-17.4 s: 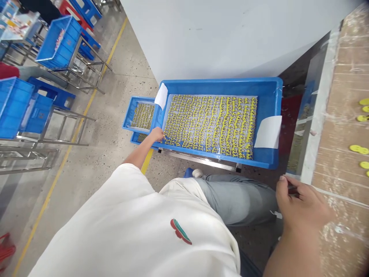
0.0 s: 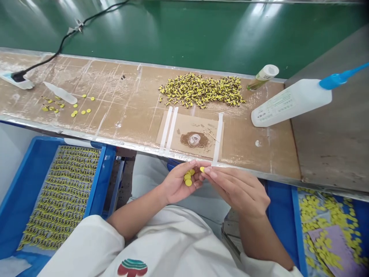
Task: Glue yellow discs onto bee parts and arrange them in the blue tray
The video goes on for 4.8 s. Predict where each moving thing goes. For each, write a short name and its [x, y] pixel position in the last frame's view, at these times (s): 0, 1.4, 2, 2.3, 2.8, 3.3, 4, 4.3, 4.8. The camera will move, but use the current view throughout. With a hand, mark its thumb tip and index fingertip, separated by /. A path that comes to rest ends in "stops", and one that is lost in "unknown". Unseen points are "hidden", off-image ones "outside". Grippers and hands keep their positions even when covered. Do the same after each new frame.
handful of yellow discs: [189, 178] [177, 154] [165, 142] [168, 142] [158, 126] [162, 116] stops
yellow disc: [202, 169] [189, 149] [174, 133] [181, 138] [167, 108] [170, 102] stops
small yellow and black bee part: hidden hidden hidden hidden hidden hidden hidden [189, 108] [199, 108]
left hand: [197, 160]/[208, 165] [188, 150]/[193, 145] [175, 135]/[176, 128] [180, 138]/[184, 134] [167, 108]/[169, 105] [168, 102]/[170, 97] [168, 105]/[171, 97] [168, 104]/[171, 98] [166, 103]/[169, 95]
right hand: [212, 180]/[210, 174] [202, 160]/[197, 153] [209, 143]/[213, 135] [187, 142]/[183, 138] [195, 109]/[195, 108] [188, 110]/[191, 107] [193, 109]/[194, 110] [190, 109]/[191, 111] [198, 109]/[201, 108]

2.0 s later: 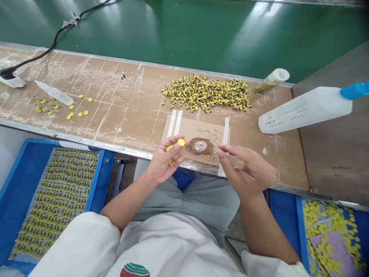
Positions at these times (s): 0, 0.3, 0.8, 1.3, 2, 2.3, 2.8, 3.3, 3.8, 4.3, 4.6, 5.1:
handful of yellow discs: [170, 152] [174, 151] [162, 133] [165, 121] [166, 122] [165, 121] [163, 122] [166, 139] [166, 139] [166, 144] [166, 145] [171, 156]
yellow disc: [181, 142] [188, 147] [172, 114] [174, 106] [176, 107] [175, 107] [173, 106] [175, 122] [171, 127] [172, 128] [174, 129] [180, 140]
small yellow and black bee part: hidden hidden hidden hidden hidden [193, 112] [205, 113] [211, 137] [204, 142] [206, 142] [204, 142] [213, 143]
left hand: [182, 145]/[183, 136] [188, 149]/[190, 143] [172, 114]/[174, 111] [172, 106]/[175, 101] [172, 109]/[175, 101] [172, 108]/[175, 102] [169, 107]/[173, 99] [171, 124]/[173, 113] [166, 126]/[171, 120] [168, 129]/[171, 119] [170, 130]/[171, 119] [177, 141]/[178, 132]
right hand: [219, 153]/[224, 146] [194, 151]/[191, 149] [202, 115]/[203, 114] [192, 113]/[195, 111] [197, 113]/[198, 114] [194, 112]/[195, 114] [204, 114]/[207, 113] [212, 138]/[218, 132] [207, 144]/[209, 141] [209, 145]/[209, 141] [207, 145]/[206, 142] [215, 143]/[218, 139]

